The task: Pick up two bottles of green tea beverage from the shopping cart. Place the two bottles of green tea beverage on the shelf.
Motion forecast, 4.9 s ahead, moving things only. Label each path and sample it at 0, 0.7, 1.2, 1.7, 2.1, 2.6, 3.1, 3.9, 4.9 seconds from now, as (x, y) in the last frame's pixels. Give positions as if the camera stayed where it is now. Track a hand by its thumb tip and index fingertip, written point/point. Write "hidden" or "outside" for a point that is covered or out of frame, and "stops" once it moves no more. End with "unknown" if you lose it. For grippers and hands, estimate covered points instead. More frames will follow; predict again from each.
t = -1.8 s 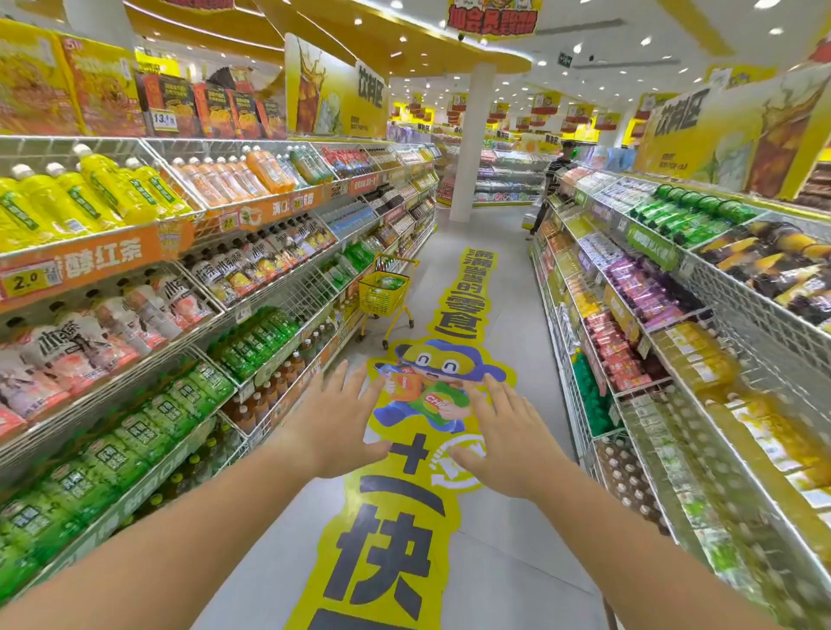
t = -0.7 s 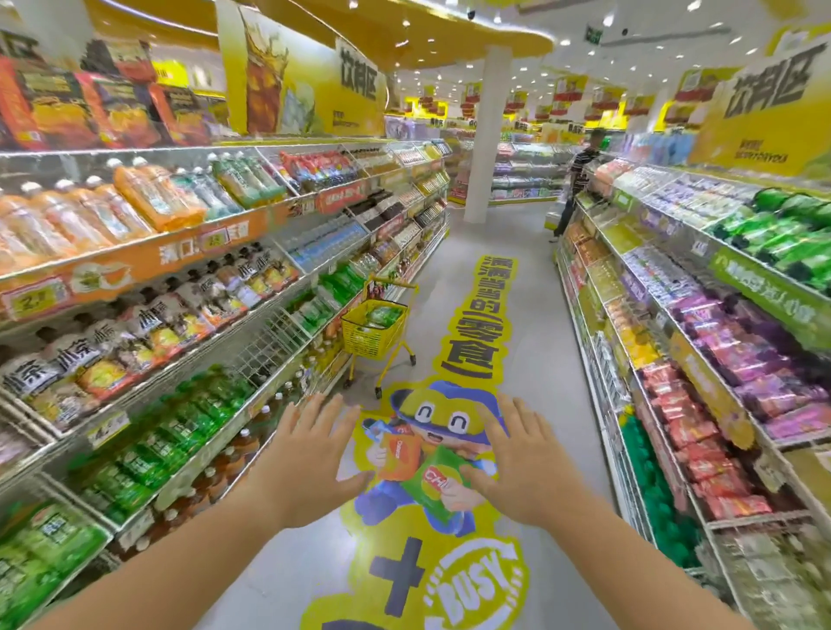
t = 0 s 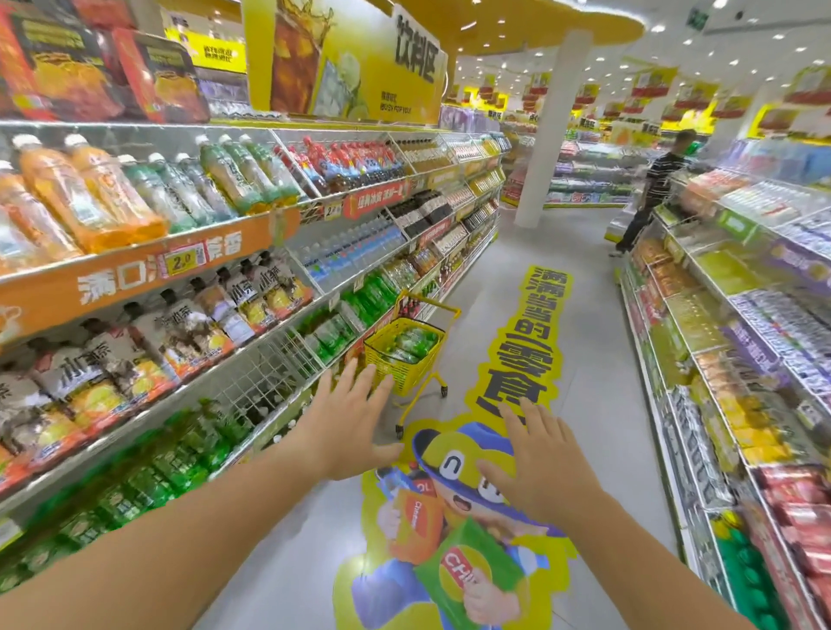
green tea bottle: hidden hidden hidden hidden (411, 341) (411, 341) (409, 344) (407, 297) (397, 212)
green tea bottle: hidden hidden hidden hidden (416, 328) (416, 328) (415, 343) (419, 294) (400, 208)
left hand: (411, 442)/(392, 371) (466, 316)/(451, 285) (468, 291)/(445, 273) (429, 284)/(409, 269) (415, 299)/(393, 290) (420, 327)/(399, 327) (416, 341)/(409, 349) (415, 295)/(405, 301) (401, 213)/(396, 214)
right hand: (486, 459)/(503, 397) (495, 312)/(505, 293) (491, 285)/(494, 274) (450, 270)/(450, 262) (427, 291)/(427, 282) (423, 323)/(416, 316) (415, 344)/(417, 341) (420, 296)/(421, 293) (403, 212)/(403, 207)

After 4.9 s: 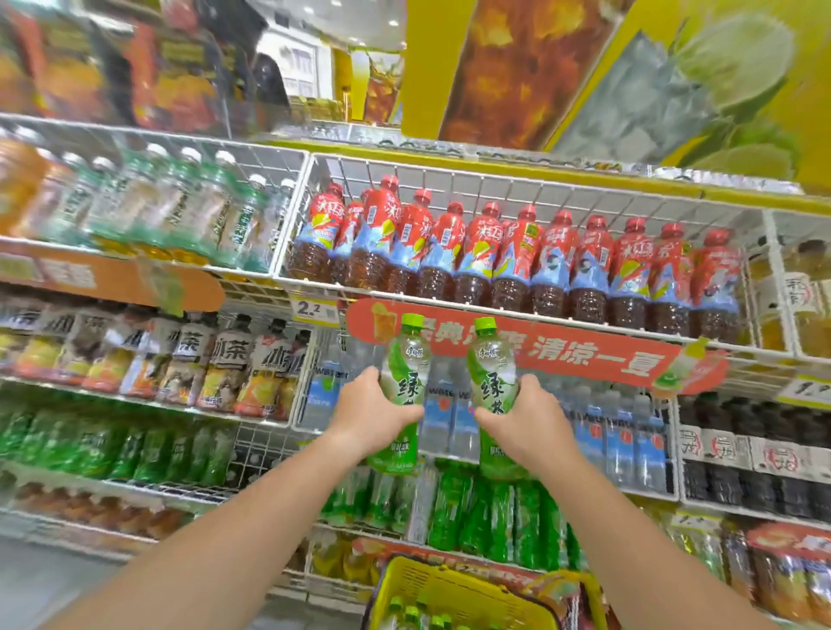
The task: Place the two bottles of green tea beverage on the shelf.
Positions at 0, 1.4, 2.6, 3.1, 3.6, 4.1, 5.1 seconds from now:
green tea bottle: (404, 394) outside (133, 471) (219, 446) (238, 452) stops
green tea bottle: (495, 396) outside (194, 467) (246, 454) (257, 459) (260, 461) (267, 465)
left hand: (424, 405)/(392, 397) outside (133, 476)/(127, 474) (216, 455)/(209, 451) (236, 455)/(226, 449) (240, 458)/(230, 444) (194, 477)/(198, 434)
right hand: (477, 409)/(515, 400) outside (174, 467)/(196, 472) (232, 456)/(241, 459) (245, 459)/(254, 459) (247, 462)/(259, 463) (208, 466)/(240, 434)

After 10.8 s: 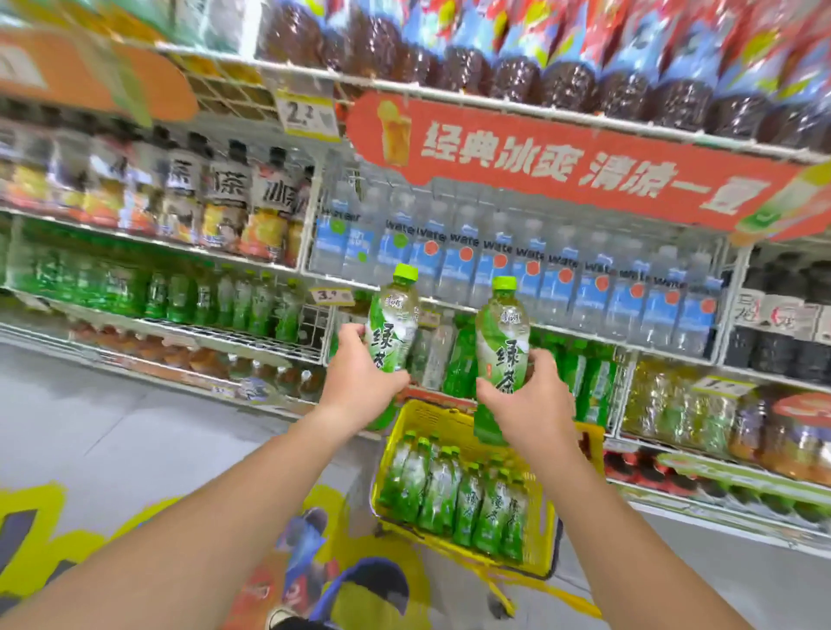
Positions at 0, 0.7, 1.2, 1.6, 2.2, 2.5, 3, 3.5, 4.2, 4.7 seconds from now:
green tea bottle: (388, 344) (44, 323) outside (28, 314) (169, 324) (241, 312) (302, 304) (314, 311) (306, 307) (302, 310)
green tea bottle: (501, 359) (145, 282) (72, 289) (121, 292) (225, 317) (283, 320) (320, 316) (327, 316) (320, 317) (317, 315)
left hand: (408, 373)/(371, 335) (48, 343)/outside outside (37, 319)/outside (165, 331)/(152, 317) (234, 320)/(223, 313) (297, 317)/(286, 307) (314, 320)/(294, 306) (303, 327)/(290, 300) (296, 333)/(289, 305)
right hand: (479, 377)/(514, 359) (118, 312)/(160, 276) (56, 313)/(86, 286) (108, 311)/(133, 290) (213, 328)/(231, 318) (268, 325)/(293, 318) (306, 317)/(332, 312) (313, 321)/(336, 318) (311, 322)/(328, 320) (304, 330)/(328, 318)

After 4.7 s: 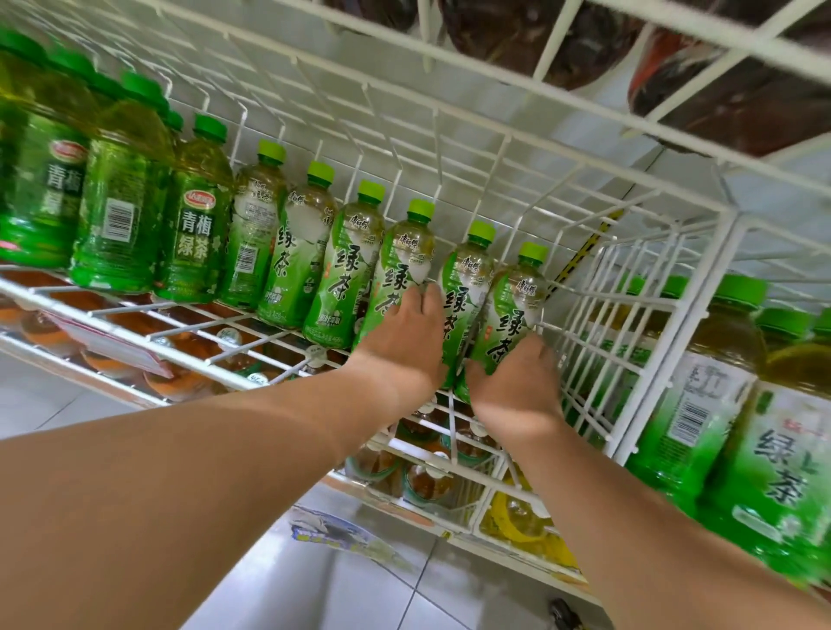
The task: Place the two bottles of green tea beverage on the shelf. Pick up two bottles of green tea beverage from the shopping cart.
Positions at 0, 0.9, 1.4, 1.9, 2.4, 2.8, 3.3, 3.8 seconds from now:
green tea bottle: (458, 301) (452, 324) (452, 324) (452, 324) (452, 324) (452, 324) (452, 324) hidden
green tea bottle: (504, 322) (512, 343) (512, 343) (512, 343) (512, 343) (512, 343) hidden hidden

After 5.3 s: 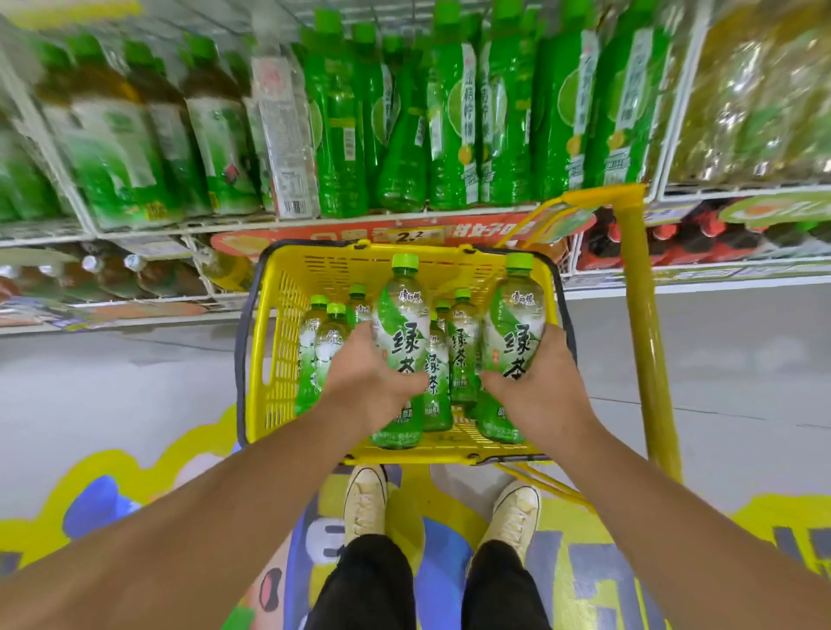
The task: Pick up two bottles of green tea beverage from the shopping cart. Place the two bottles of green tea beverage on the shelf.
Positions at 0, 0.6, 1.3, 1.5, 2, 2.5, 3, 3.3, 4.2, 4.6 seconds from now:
green tea bottle: (401, 351) hidden hidden hidden hidden hidden hidden hidden outside outside
green tea bottle: (510, 348) hidden hidden hidden hidden hidden hidden hidden outside outside

